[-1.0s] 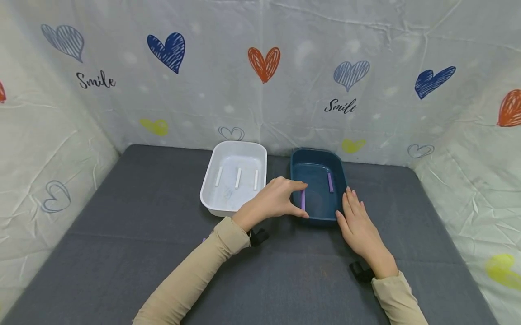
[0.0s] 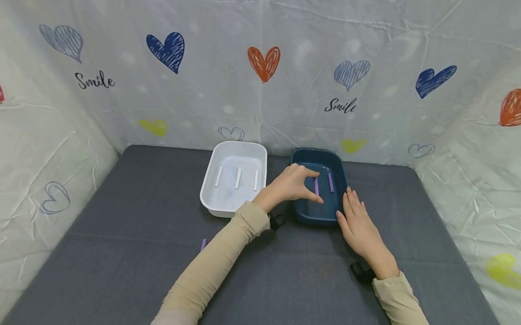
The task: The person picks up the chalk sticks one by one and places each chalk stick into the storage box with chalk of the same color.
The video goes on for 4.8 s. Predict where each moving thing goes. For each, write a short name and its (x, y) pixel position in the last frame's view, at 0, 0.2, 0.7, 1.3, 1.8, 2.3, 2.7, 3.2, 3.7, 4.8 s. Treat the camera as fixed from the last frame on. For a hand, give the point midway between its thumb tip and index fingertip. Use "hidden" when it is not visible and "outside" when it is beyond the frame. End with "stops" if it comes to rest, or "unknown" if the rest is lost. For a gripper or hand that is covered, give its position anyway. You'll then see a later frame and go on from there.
purple chalk stick: (316, 186) (319, 181) (329, 169) (329, 172) (325, 174) (319, 177) hidden hidden hidden (315, 183)
left hand: (304, 187) (307, 183) (316, 170) (315, 171) (312, 175) (307, 178) (304, 182) (304, 186) (304, 180) (298, 165)

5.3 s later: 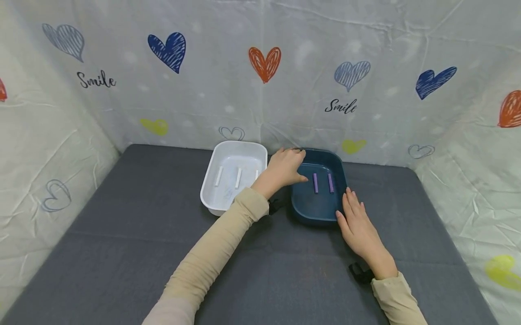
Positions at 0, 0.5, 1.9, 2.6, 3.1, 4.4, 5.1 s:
left hand: (290, 166) (280, 168) (241, 191) (213, 213) (198, 228) (196, 256) (192, 253)

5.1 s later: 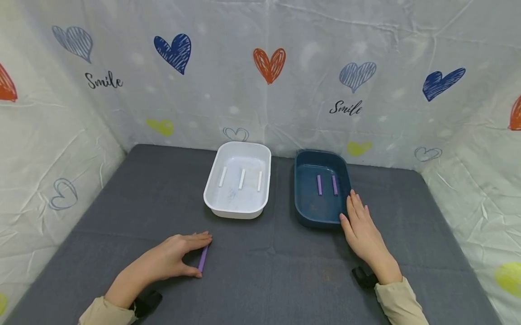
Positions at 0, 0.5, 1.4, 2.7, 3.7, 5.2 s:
purple chalk stick: (204, 258) (207, 256) (220, 249) (249, 237) (271, 234) (293, 218)
left hand: (195, 253) (199, 252) (211, 243) (238, 234) (260, 230) (281, 215)

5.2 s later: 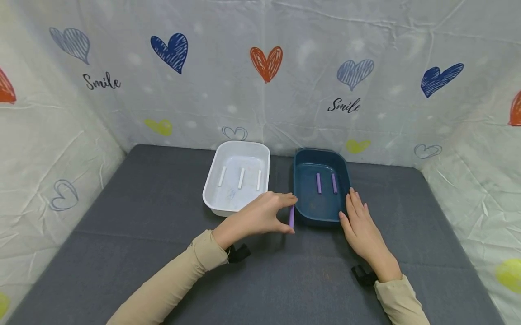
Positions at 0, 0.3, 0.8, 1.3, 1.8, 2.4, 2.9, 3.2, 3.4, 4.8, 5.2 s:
purple chalk stick: (291, 217) (297, 211) (305, 200) (305, 191) (306, 185) (306, 181) hidden hidden hidden hidden hidden
left hand: (280, 214) (286, 208) (294, 199) (293, 190) (293, 184) stops

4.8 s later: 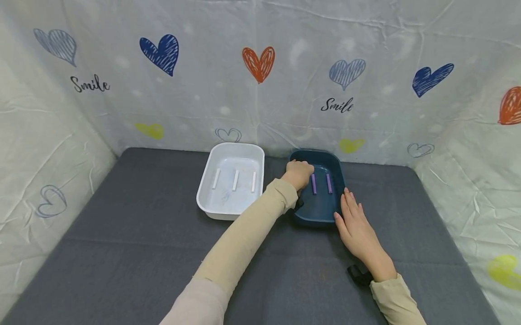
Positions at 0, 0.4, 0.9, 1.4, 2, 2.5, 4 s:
left hand: (289, 181) (289, 182) (288, 182) (293, 180) (293, 182) (295, 181) (278, 208)

